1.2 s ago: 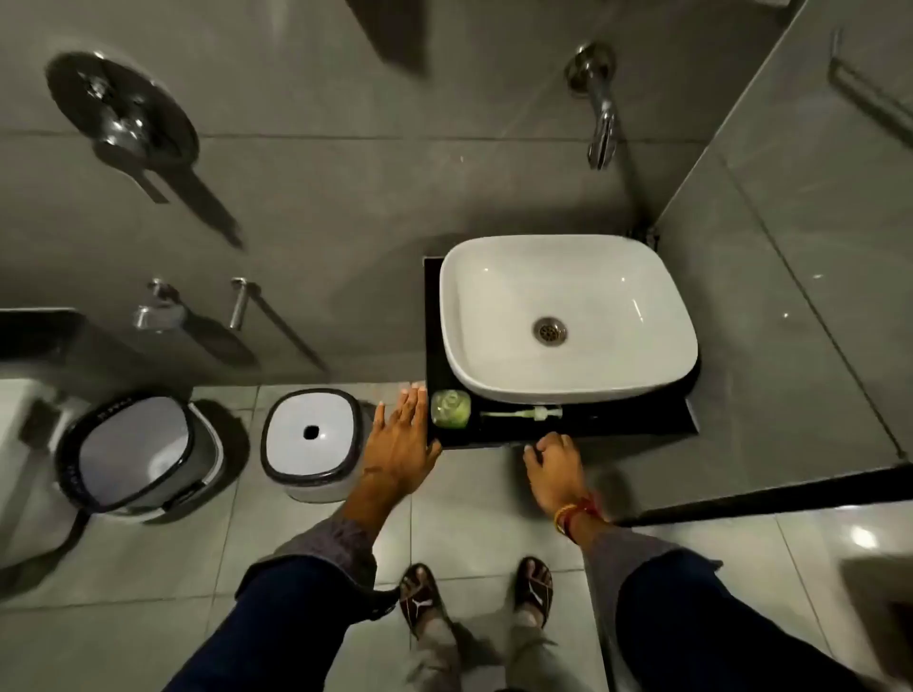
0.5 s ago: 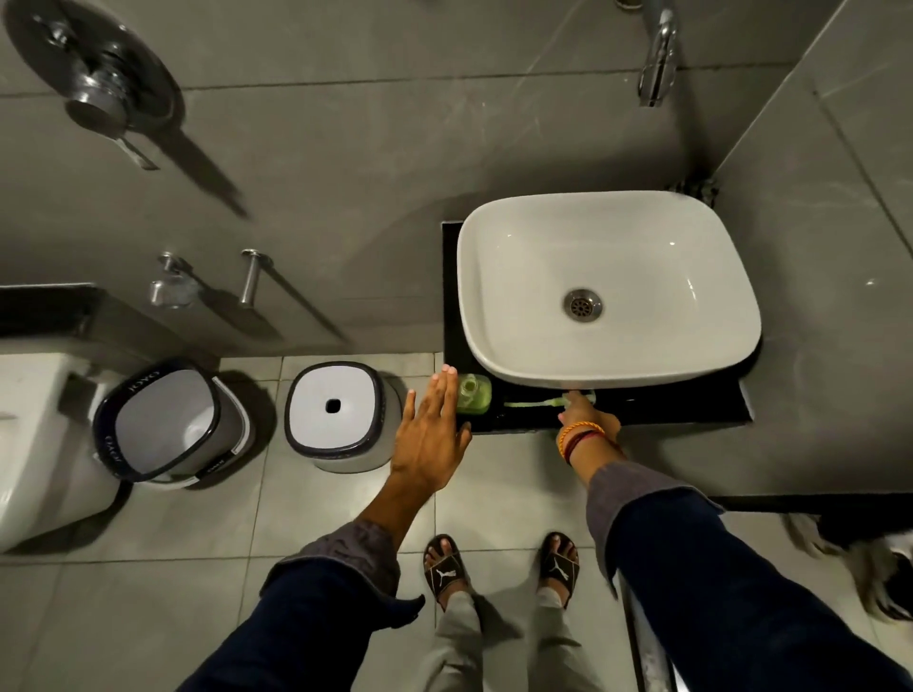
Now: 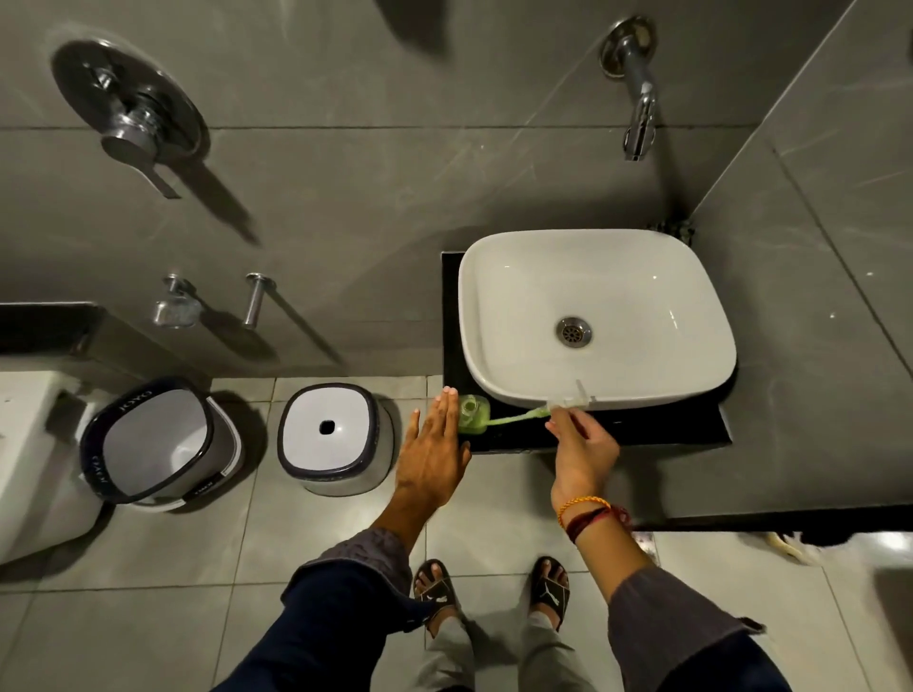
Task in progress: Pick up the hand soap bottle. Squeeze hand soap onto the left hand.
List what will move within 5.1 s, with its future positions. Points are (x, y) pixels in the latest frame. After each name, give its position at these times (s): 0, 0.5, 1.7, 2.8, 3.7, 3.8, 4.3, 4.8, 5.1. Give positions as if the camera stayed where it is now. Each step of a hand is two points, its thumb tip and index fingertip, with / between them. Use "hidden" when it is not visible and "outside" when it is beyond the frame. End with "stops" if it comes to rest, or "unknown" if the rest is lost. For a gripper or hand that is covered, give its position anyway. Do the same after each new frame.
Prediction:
soap pump head with dip tube: (552, 410) (479, 391) (471, 396) (469, 406) stops
right hand: (556, 412)/(559, 413) (474, 399)/(483, 390) (457, 403)/(475, 401) (457, 406)/(481, 410) (458, 403)/(483, 400) (454, 401)/(476, 398) (457, 401)/(477, 400) (459, 411)/(492, 399) (469, 432)/(487, 402)

